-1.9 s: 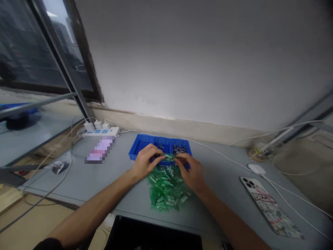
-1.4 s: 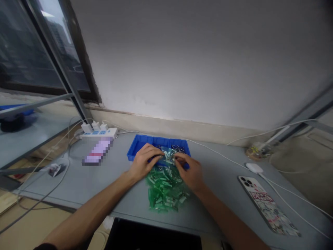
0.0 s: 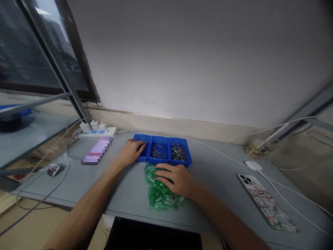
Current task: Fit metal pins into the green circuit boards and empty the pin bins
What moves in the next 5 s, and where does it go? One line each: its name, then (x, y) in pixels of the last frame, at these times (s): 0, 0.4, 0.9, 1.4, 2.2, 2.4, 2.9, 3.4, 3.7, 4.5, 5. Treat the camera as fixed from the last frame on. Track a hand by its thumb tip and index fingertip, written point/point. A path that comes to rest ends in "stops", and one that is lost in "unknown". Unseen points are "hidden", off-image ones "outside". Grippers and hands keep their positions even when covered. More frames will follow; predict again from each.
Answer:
small green plastic packet: hidden hidden (161, 156) (162, 157) (164, 159) (164, 161) (164, 158) (166, 155) (164, 159) (142, 148) (140, 147)
left hand: (146, 145)/(148, 146) (150, 146)/(153, 145) (160, 162)/(160, 155) (159, 157)/(158, 152) (160, 158)/(161, 157) (160, 158)/(158, 157) (160, 158)/(162, 156) (159, 156)/(162, 155) (159, 156)/(160, 155) (141, 144)/(143, 142) (156, 155)/(160, 154)
right hand: (159, 178)/(155, 176) (157, 180)/(152, 169) (173, 163)/(165, 153) (173, 164)/(163, 157) (171, 160)/(170, 160) (171, 161)/(171, 161) (172, 160)/(170, 159) (174, 159)/(170, 157) (170, 160)/(170, 161) (164, 169)/(163, 169) (164, 173)/(161, 173)

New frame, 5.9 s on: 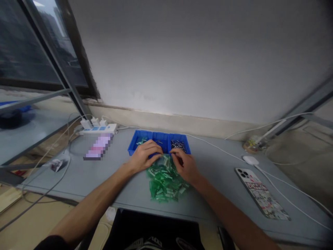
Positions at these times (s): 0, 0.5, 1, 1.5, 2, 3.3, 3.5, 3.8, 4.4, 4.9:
small green plastic packet: (166, 160) (169, 156) (167, 150) (167, 155) (164, 158) (167, 153) (158, 143) (142, 138) (142, 141) (142, 141)
left hand: (161, 155)/(163, 155) (162, 156)/(161, 157) (160, 150)/(159, 155) (164, 157)/(163, 156) (164, 160)/(165, 157) (162, 156)/(164, 152) (155, 145)/(154, 146) (138, 132)/(139, 136) (138, 136)/(138, 138) (137, 134)/(138, 133)
right hand: (172, 156)/(169, 154) (173, 157)/(171, 153) (173, 157)/(170, 151) (171, 158)/(176, 165) (167, 161)/(168, 162) (172, 156)/(171, 156) (170, 158)/(169, 160) (169, 160)/(168, 162) (167, 162)/(166, 163) (166, 162)/(165, 164)

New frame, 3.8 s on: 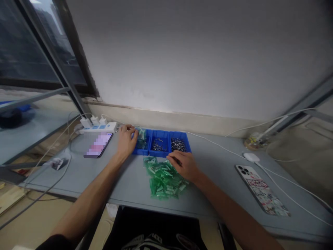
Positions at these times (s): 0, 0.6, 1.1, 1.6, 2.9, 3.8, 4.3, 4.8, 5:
small green plastic packet: hidden hidden hidden hidden (162, 152) (164, 148) (165, 152) (165, 146) (166, 148)
left hand: (137, 130)/(138, 134) (138, 134)/(138, 136) (137, 132)/(138, 131) (138, 135)/(139, 139) (154, 145)/(161, 140) (159, 150)/(162, 148) (164, 154)/(161, 153) (159, 147)/(164, 146) (161, 149)/(165, 145)
right hand: (169, 158)/(168, 160) (167, 159)/(166, 161) (166, 160)/(165, 161) (161, 164)/(153, 158) (169, 152)/(167, 152) (173, 152)/(171, 150) (168, 155)/(170, 157) (173, 151)/(170, 147) (171, 151)/(171, 149)

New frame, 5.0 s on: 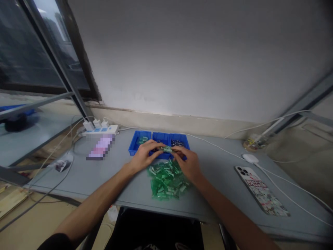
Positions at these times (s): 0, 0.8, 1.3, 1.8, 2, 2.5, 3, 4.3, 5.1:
small green plastic packet: (166, 149) (143, 143) (144, 142) (144, 140) stops
small green plastic packet: hidden hidden hidden hidden hidden hidden (166, 163) (167, 151) (168, 149)
left hand: (161, 151)/(166, 147) (140, 138)/(142, 138) (145, 142)/(143, 145) (159, 149)/(158, 153) (160, 151)/(160, 154) (162, 154)/(161, 157) (165, 160)/(164, 160) (161, 151)/(161, 150) (161, 149)/(162, 148)
right hand: (172, 152)/(171, 150) (163, 166)/(163, 167) (161, 170)/(160, 166) (163, 176)/(163, 165) (167, 176)/(173, 166) (168, 173)/(173, 167) (168, 161)/(171, 162) (174, 154)/(174, 148) (174, 154)/(174, 154)

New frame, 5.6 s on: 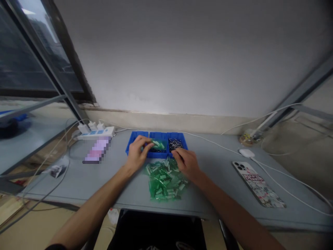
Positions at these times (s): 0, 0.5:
small green plastic packet: (158, 145) (139, 138)
left hand: (152, 143)/(152, 143) (135, 135)/(133, 130)
right hand: (173, 152)/(174, 159) (167, 158)/(169, 162)

